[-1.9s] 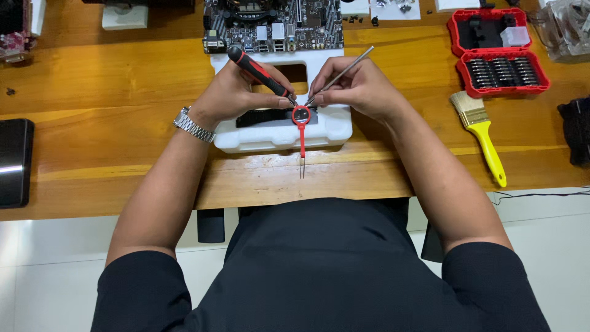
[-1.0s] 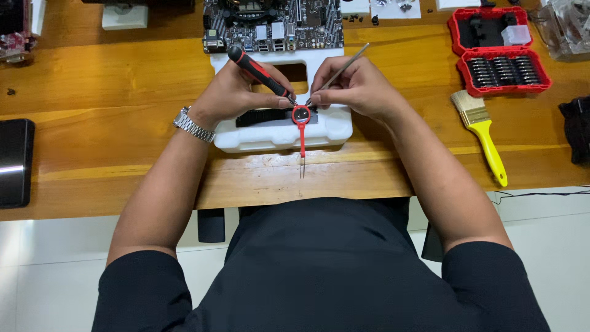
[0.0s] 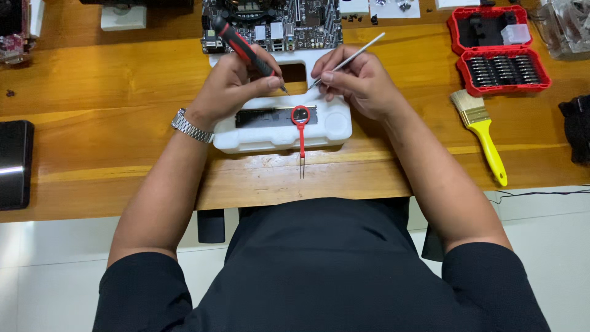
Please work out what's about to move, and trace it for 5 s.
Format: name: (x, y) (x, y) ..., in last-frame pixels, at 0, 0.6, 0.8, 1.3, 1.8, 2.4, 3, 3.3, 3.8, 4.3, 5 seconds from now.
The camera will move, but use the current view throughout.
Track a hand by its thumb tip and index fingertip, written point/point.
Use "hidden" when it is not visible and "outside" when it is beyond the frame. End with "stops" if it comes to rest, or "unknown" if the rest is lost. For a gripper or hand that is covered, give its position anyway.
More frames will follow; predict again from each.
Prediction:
red and black screwdriver: (248, 53) (231, 40) (191, 58) (243, 76) (253, 86) (255, 86) (162, 86) (173, 86) (170, 88) (168, 91) (248, 66)
thin silver metal precision tool: (347, 62) (377, 66) (374, 64) (346, 76) (344, 84) (344, 82) (370, 65) (364, 67) (355, 66) (352, 68) (346, 69)
left hand: (281, 82)/(279, 75) (249, 67)/(251, 68) (225, 90)/(225, 80) (275, 96)/(271, 85) (281, 107)/(280, 97) (282, 108)/(281, 96) (190, 106)/(195, 94) (195, 108)/(201, 98) (192, 109)/(198, 100) (191, 111)/(196, 101) (276, 88)/(275, 76)
right hand: (321, 80)/(326, 75) (381, 34)/(354, 69) (365, 64)/(356, 77) (325, 99)/(329, 87) (317, 104)/(324, 97) (319, 100)/(324, 95) (360, 74)/(359, 74) (355, 75)/(354, 74) (344, 74)/(343, 73) (343, 77)/(342, 77) (327, 93)/(330, 78)

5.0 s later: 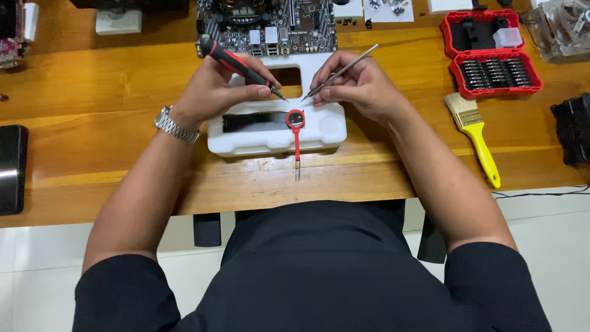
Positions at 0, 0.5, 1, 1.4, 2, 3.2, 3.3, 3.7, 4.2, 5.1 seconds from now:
red and black screwdriver: (242, 70) (249, 70) (253, 78) stops
left hand: (271, 92)/(270, 80) (271, 93)/(276, 84) (274, 100)/(280, 91) stops
right hand: (321, 97)/(324, 82) (315, 97)/(319, 89) (314, 99)/(320, 94) stops

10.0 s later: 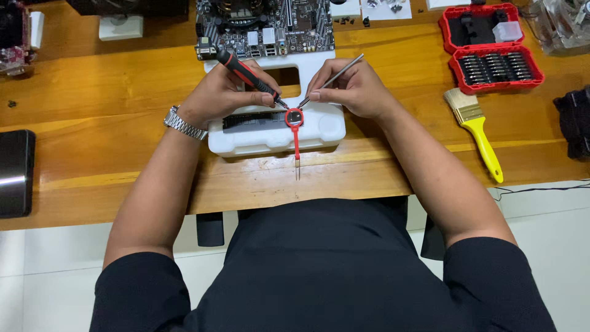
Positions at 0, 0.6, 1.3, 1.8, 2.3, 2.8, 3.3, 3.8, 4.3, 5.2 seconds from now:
red and black screwdriver: (252, 78) (253, 80) (252, 80) (252, 79) (252, 80) (251, 78) (225, 62) (248, 78) (252, 81) (252, 81)
thin silver metal precision tool: (332, 80) (331, 80) (331, 80) (332, 80) (332, 81) (331, 79) (346, 63) (332, 78) stops
left hand: (275, 100)/(279, 91) (274, 100)/(278, 91) (273, 100)/(278, 91) (273, 100)/(278, 91) (274, 101)/(278, 92) (272, 100)/(277, 90) (247, 76)/(251, 68) (272, 95)/(275, 87) (275, 100)/(278, 91) (275, 101)/(278, 92)
right hand: (310, 99)/(316, 93) (310, 99)/(316, 93) (311, 98)/(317, 92) (310, 98)/(317, 92) (310, 99)/(317, 93) (312, 96)/(318, 91) (330, 71)/(337, 71) (312, 94)/(318, 90) (311, 98)/(316, 93) (310, 98)/(315, 93)

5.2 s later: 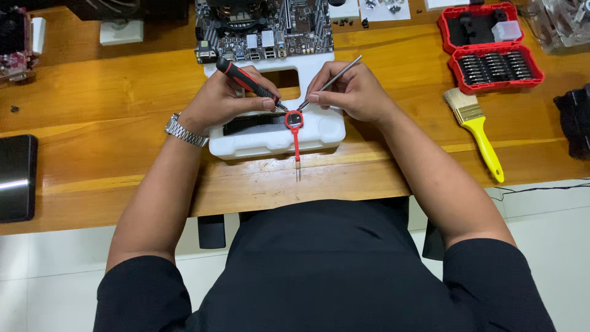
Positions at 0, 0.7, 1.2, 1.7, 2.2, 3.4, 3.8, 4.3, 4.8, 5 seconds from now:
red and black screwdriver: (252, 85) (251, 85) (251, 85) (251, 85) (250, 83) (250, 85) (250, 85) (251, 85) (246, 82) (236, 74)
thin silver metal precision tool: (330, 83) (330, 83) (330, 82) (330, 81) (331, 80) (330, 83) (330, 83) (330, 83) (334, 76) (346, 61)
left hand: (275, 104)/(278, 95) (274, 104)/(277, 95) (274, 103)/(277, 95) (274, 103)/(277, 94) (273, 102)/(276, 94) (273, 104)/(275, 95) (272, 104)/(275, 95) (273, 104)/(276, 95) (270, 100)/(273, 90) (263, 90)/(266, 81)
right hand: (309, 101)/(314, 96) (309, 99)/(314, 95) (309, 100)/(314, 96) (310, 99)/(315, 96) (310, 98)/(315, 93) (309, 101)/(313, 96) (309, 99)/(313, 96) (310, 100)/(314, 95) (313, 92)/(319, 88) (327, 71)/(333, 69)

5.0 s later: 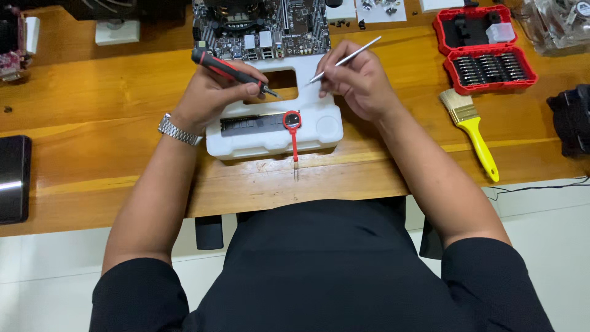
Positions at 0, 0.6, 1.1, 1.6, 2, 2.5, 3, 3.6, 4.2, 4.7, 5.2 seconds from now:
red and black screwdriver: (234, 74) (241, 81) (247, 85) (249, 86) (248, 86) (249, 86) (249, 85) (249, 85) (234, 70) (160, 82) (163, 93)
thin silver metal precision tool: (344, 61) (332, 74) (329, 81) (328, 82) (328, 81) (328, 80) (328, 80) (328, 80) (334, 64) (339, 60) (339, 59)
left hand: (261, 89)/(264, 80) (265, 96)/(268, 88) (268, 101)/(275, 93) (269, 104)/(276, 95) (270, 103)/(276, 94) (270, 103)/(277, 95) (271, 101)/(277, 94) (270, 100)/(276, 92) (258, 81)/(262, 74) (179, 90)/(191, 87) (178, 101)/(192, 96)
right hand: (325, 70)/(331, 69) (311, 95)/(314, 84) (304, 104)/(312, 99) (304, 105)/(311, 99) (303, 101)/(311, 97) (304, 100)/(312, 95) (305, 100)/(312, 96) (304, 99)/(311, 95) (312, 82)/(318, 79) (330, 66)/(330, 70) (330, 65)/(331, 68)

